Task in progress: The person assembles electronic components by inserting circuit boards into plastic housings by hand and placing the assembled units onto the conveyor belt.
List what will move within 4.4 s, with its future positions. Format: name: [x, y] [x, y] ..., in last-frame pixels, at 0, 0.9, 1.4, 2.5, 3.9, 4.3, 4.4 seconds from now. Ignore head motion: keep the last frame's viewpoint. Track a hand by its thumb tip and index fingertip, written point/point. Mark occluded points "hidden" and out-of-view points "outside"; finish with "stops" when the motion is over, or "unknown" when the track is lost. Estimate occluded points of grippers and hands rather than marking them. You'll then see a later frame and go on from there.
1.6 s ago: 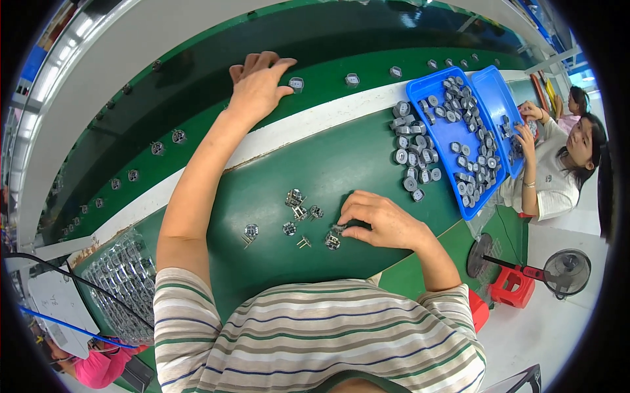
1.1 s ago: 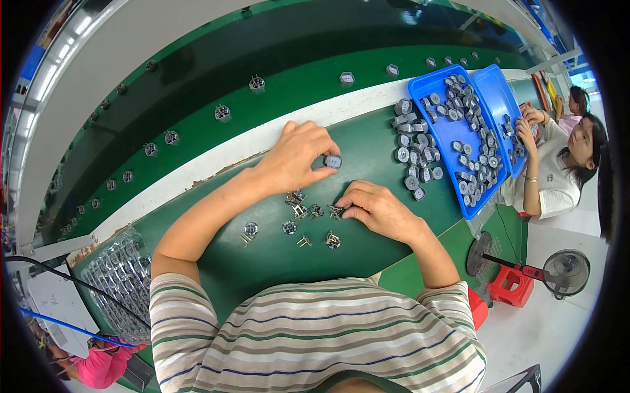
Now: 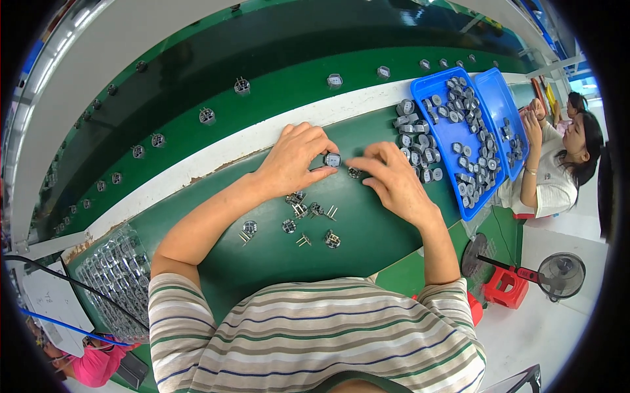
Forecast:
gray plastic housing: hidden [331, 161] [331, 159] [216, 103] stops
gray plastic housing: [334, 81] [334, 81] [334, 81] [332, 159] [266, 93] stops
gray plastic housing: [383, 72] [383, 72] [383, 72] [383, 72] [337, 79] [328, 155] [327, 161]
small round circuit board: [354, 172] [332, 159] [332, 156] [216, 102] stops
small round circuit board: [330, 211] [330, 211] [330, 211] [341, 171] [266, 92] stops
small round circuit board: [315, 208] [315, 208] [315, 208] [315, 208] [340, 192] [344, 175] [336, 170]
right hand: [367, 180]/[364, 171] [341, 157]/[344, 152] [340, 164]/[347, 158] [347, 170]/[352, 164] [345, 195]/[345, 187] [347, 175]/[351, 169] [342, 166]/[347, 159]

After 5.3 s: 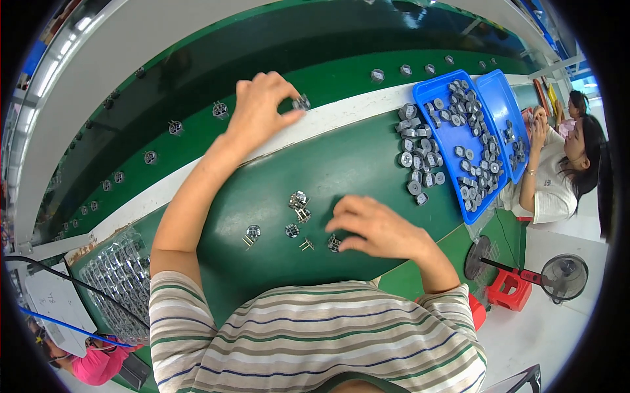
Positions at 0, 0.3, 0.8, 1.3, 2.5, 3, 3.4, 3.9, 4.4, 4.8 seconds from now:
gray plastic housing: [300, 103] [274, 103] [235, 106] stops
gray plastic housing: [377, 75] [377, 75] [374, 77] [341, 156] [330, 160] [302, 92] [288, 94] stops
gray plastic housing: hidden hidden hidden hidden hidden hidden [336, 170] [333, 167] [331, 168] [321, 162]
gray plastic housing: hidden hidden hidden hidden hidden [396, 116] [347, 160] [358, 155] [384, 138] [384, 138]
small round circuit board: [301, 101] [278, 102] [235, 105] stops
small round circuit board: [335, 243] [348, 214] [353, 191] [363, 189] [331, 159] [301, 91] [288, 93] stops
left hand: [299, 116]/[295, 103] [316, 88]/[314, 66] [365, 87]/[367, 75] [329, 169]/[336, 148] [328, 174]/[329, 156] [308, 104]/[304, 79] [329, 183]/[341, 150] [333, 180]/[337, 166] [335, 175]/[339, 166] [320, 175]/[330, 155]
right hand: [341, 240]/[336, 225] [349, 212]/[349, 204] [358, 196]/[359, 192] [367, 190]/[364, 182] [337, 161]/[340, 152] [392, 127]/[399, 107] [342, 184]/[342, 149] [361, 173]/[359, 146] [338, 180]/[345, 154] [350, 174]/[345, 160]

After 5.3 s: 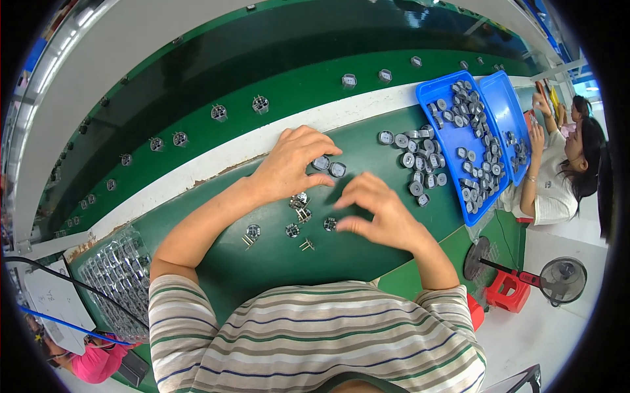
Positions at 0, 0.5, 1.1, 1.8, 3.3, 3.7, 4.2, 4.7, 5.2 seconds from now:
gray plastic housing: [338, 170] [329, 169] [329, 169] [326, 145] [232, 112] stops
gray plastic housing: [348, 81] [348, 81] [348, 81] [348, 81] [329, 157] [315, 126] [293, 108] [268, 89] [268, 89]
gray plastic housing: [321, 163] [314, 166] [316, 168] hidden hidden [294, 170] [321, 169] [334, 167] [346, 165]
gray plastic housing: [385, 76] [385, 76] [385, 76] [385, 76] [385, 76] [385, 76] [385, 76] [331, 95] [340, 115]
small round circuit board: [330, 224] [349, 208] [334, 169] [327, 143] [232, 110] stops
small round circuit board: hidden hidden hidden hidden [306, 190] [306, 190] [306, 190] [305, 201] [340, 208]
left hand: [330, 184]/[336, 155] [328, 183]/[330, 161] [331, 183]/[329, 164] [325, 155]/[323, 138] [331, 170]/[329, 151] [319, 139]/[317, 123] [301, 93]/[298, 68] [334, 105]/[334, 92] [333, 123]/[338, 102]
right hand: [342, 214]/[343, 200] [351, 209]/[350, 203] [339, 167]/[347, 163] [322, 200]/[321, 191] [339, 154]/[342, 148] [325, 164]/[326, 154] [324, 182]/[312, 167] [312, 204]/[314, 198] [348, 210]/[351, 204]

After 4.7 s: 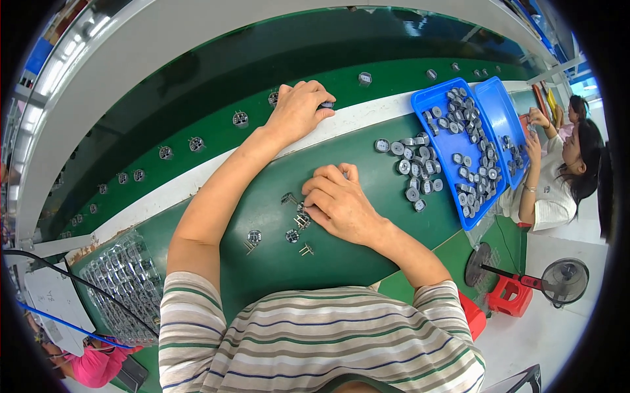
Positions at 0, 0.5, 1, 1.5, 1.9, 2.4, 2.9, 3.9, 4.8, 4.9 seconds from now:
gray plastic housing: [331, 175] [343, 173] [343, 173] [343, 173] [343, 173] [343, 173] [329, 173] [288, 88] [270, 98] [270, 98]
gray plastic housing: [326, 105] [334, 124] [317, 173] [312, 170] [285, 92] [240, 108] stops
gray plastic housing: [364, 79] [364, 79] [364, 79] [364, 79] [364, 79] [364, 79] [364, 79] [364, 79] [327, 162] [323, 169]
small round circuit board: [303, 207] [338, 214] [321, 174] [316, 170] [286, 90] [240, 107] stops
small round circuit board: [288, 197] [288, 197] [288, 197] [288, 197] [298, 202] [350, 204] [335, 179] [288, 87] [270, 98] [270, 98]
small round circuit board: [302, 220] [302, 220] [302, 220] [302, 220] [302, 220] [302, 220] [302, 220] [308, 212] [344, 200] [340, 205]
left hand: [331, 115]/[331, 102] [330, 132]/[335, 112] [316, 185]/[327, 151] [318, 181]/[326, 147] [288, 99]/[287, 72] [335, 168]/[342, 137] [328, 186]/[327, 166] [292, 98]/[285, 85] [328, 170]/[327, 154] [325, 181]/[325, 163]
right hand: [310, 211]/[312, 205] [346, 216]/[348, 210] [330, 174]/[334, 168] [327, 171]/[331, 164] [306, 201]/[303, 194] [357, 211]/[363, 206] [340, 181]/[345, 175] [316, 228]/[316, 221] [353, 201]/[343, 191] [351, 206]/[341, 198]

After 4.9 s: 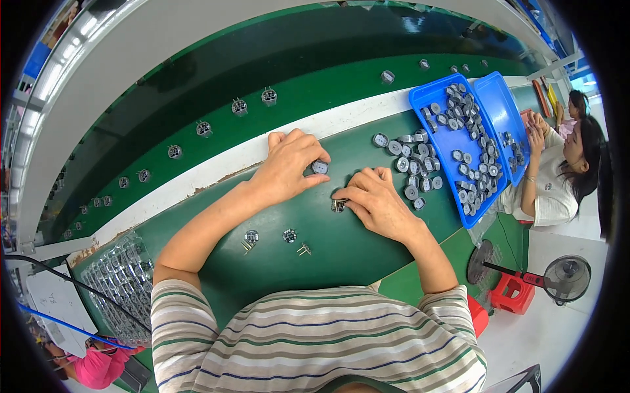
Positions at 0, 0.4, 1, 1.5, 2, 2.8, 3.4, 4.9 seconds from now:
gray plastic housing: [319, 168] [311, 171] [309, 169] [311, 170] [306, 170] [283, 93] [216, 120] [216, 120]
gray plastic housing: [388, 77] [388, 77] [388, 77] [388, 77] [388, 77] [388, 77] [359, 103] [314, 178]
small round circuit board: [339, 204] [329, 197] [344, 181] [332, 178] [312, 170] [283, 92] [216, 119] [216, 119]
small round circuit board: hidden [356, 206] [356, 206] [356, 206] [356, 206] [356, 204] [348, 206] [320, 177]
left hand: [323, 180]/[323, 162] [322, 186]/[323, 165] [321, 185]/[322, 161] [319, 184]/[318, 166] [319, 184]/[317, 165] [290, 103]/[284, 82] [354, 115]/[356, 98] [320, 191]/[318, 171]
right hand: [349, 205]/[340, 197] [349, 200]/[351, 198] [353, 182]/[355, 178] [342, 178]/[344, 171] [324, 169]/[329, 163] [362, 211]/[363, 201] [360, 220]/[363, 214] [326, 177]/[331, 170]

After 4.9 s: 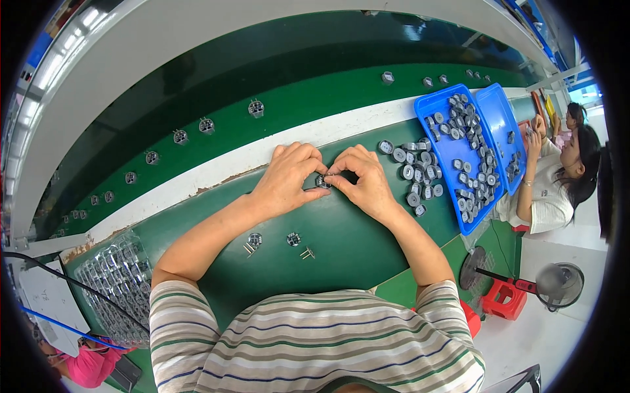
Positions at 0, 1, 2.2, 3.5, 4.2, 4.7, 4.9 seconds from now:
gray plastic housing: [322, 182] [318, 172] [239, 126] stops
gray plastic housing: [385, 147] [385, 147] [385, 147] [319, 168] [317, 147] [317, 157] [316, 161]
gray plastic housing: [399, 154] [399, 154] [399, 154] [335, 164] [339, 157] [334, 163] [334, 165]
small round circuit board: [324, 181] [320, 169] [238, 125] stops
small round circuit board: [293, 240] [293, 240] hidden [332, 233] [343, 212] stops
left hand: [323, 195]/[322, 174] [320, 181]/[317, 163] [363, 154]/[371, 139] [331, 177]/[333, 158] [327, 160]/[330, 140] [328, 174]/[331, 147] [328, 173]/[329, 154]
right hand: [330, 181]/[335, 174] [330, 188]/[334, 176] [313, 248]/[299, 233] [329, 234]/[329, 222] [338, 157]/[343, 151] [344, 183]/[342, 173] [339, 222]/[331, 209]

